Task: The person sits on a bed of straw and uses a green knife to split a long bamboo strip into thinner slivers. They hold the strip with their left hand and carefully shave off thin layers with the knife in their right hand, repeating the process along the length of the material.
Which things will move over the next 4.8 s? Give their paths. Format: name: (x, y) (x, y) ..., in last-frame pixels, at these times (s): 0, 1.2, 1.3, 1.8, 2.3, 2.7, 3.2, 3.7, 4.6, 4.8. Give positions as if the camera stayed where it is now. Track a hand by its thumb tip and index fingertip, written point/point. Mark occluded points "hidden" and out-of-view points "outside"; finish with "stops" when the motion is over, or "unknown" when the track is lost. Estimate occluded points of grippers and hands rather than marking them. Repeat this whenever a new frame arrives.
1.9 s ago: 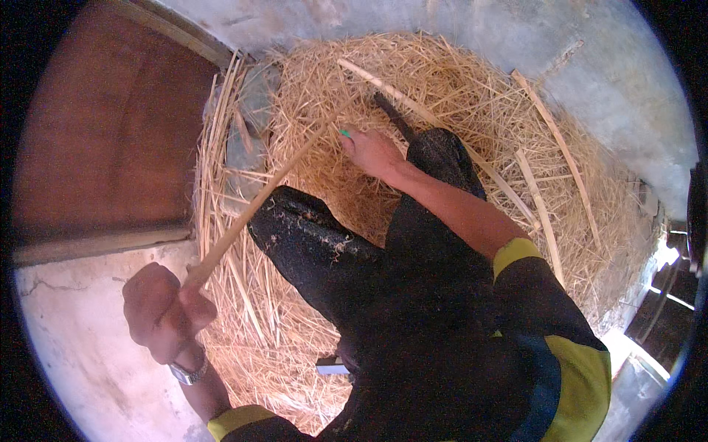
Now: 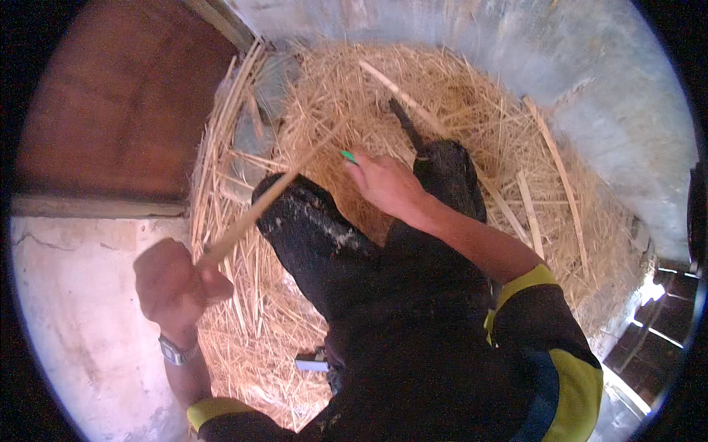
long bamboo strip: (277, 189) (291, 172) (275, 180) (275, 179) (298, 183) (283, 166) (288, 152) (269, 161) (300, 175) (327, 176)
green-handled knife: (348, 157) (360, 137) (322, 145) (352, 127) (357, 149) (369, 132) (370, 123) (334, 152) (371, 125) (402, 119)
left hand: (195, 262)/(193, 273) (195, 257)/(196, 261) (195, 271)/(194, 282) (198, 232)/(186, 250) (227, 272)/(213, 283) (179, 233)/(175, 242) (182, 211)/(171, 229) (158, 228)/(152, 246) (234, 269)/(211, 294) (270, 299)/(256, 321)
right hand: (352, 168)/(358, 159) (359, 145)/(367, 139) (328, 155)/(337, 147) (358, 140)/(366, 131) (357, 158)/(363, 146) (370, 139)/(374, 129) (370, 132)/(378, 128) (342, 159)/(345, 153) (382, 140)/(377, 132) (404, 130)/(407, 121)

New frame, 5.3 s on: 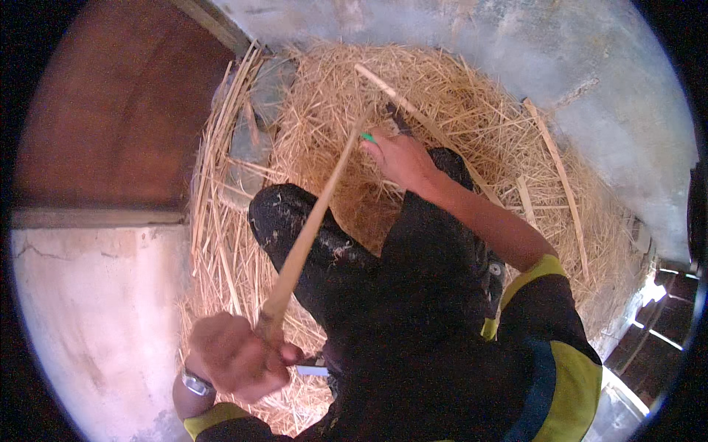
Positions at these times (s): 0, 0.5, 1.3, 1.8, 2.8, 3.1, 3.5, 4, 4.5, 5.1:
long bamboo strip: (322, 204) (299, 201) (274, 181) (287, 190) (232, 108) (237, 98) (242, 104) (256, 117) (277, 112) (265, 121)
green-handled knife: (366, 137) (353, 174) (376, 127) (338, 166) (252, 118) (283, 111) (276, 113) (304, 129) (335, 137) (336, 152)
left hand: (280, 338)/(263, 355) (218, 299)/(209, 315) (149, 251)/(164, 271) (184, 274)/(180, 280) (104, 91)/(99, 108) (108, 69)/(107, 82) (126, 76)/(117, 92) (149, 96)/(133, 98) (148, 100)/(135, 110) (140, 121)/(132, 137)
right hand: (371, 150)/(376, 139) (358, 188)/(358, 176) (375, 144)/(375, 137) (345, 169)/(351, 161) (261, 138)/(272, 118) (287, 130)/(298, 119) (284, 134)/(298, 126) (306, 152)/(317, 139) (327, 153)/(336, 145) (337, 171)/(345, 162)

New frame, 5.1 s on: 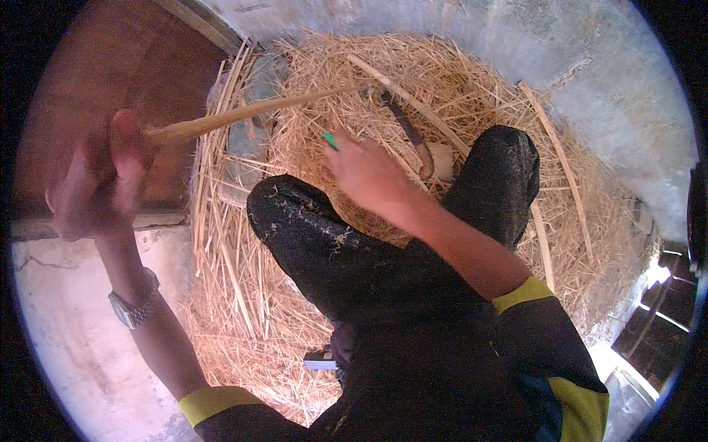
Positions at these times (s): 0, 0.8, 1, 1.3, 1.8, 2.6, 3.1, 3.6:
long bamboo strip: (257, 108) (260, 97) (248, 100) (234, 113) (234, 87) (227, 88) (216, 103) (176, 129)
green-handled knife: (330, 140) (351, 110) (330, 103) (321, 97) (358, 98) (292, 119) (333, 121) (294, 111)
left hand: (134, 115)/(126, 132) (111, 96)/(113, 104) (103, 99)/(104, 110) (117, 104)/(115, 136) (96, 76)/(99, 82) (82, 87)/(81, 70) (95, 80)/(90, 92) (105, 82)/(96, 92)
right hand: (332, 159)/(339, 150) (345, 117)/(352, 114) (329, 114)/(338, 116) (321, 113)/(329, 114) (351, 103)/(358, 103) (300, 136)/(308, 125) (326, 132)/(338, 131) (254, 133)/(270, 133)

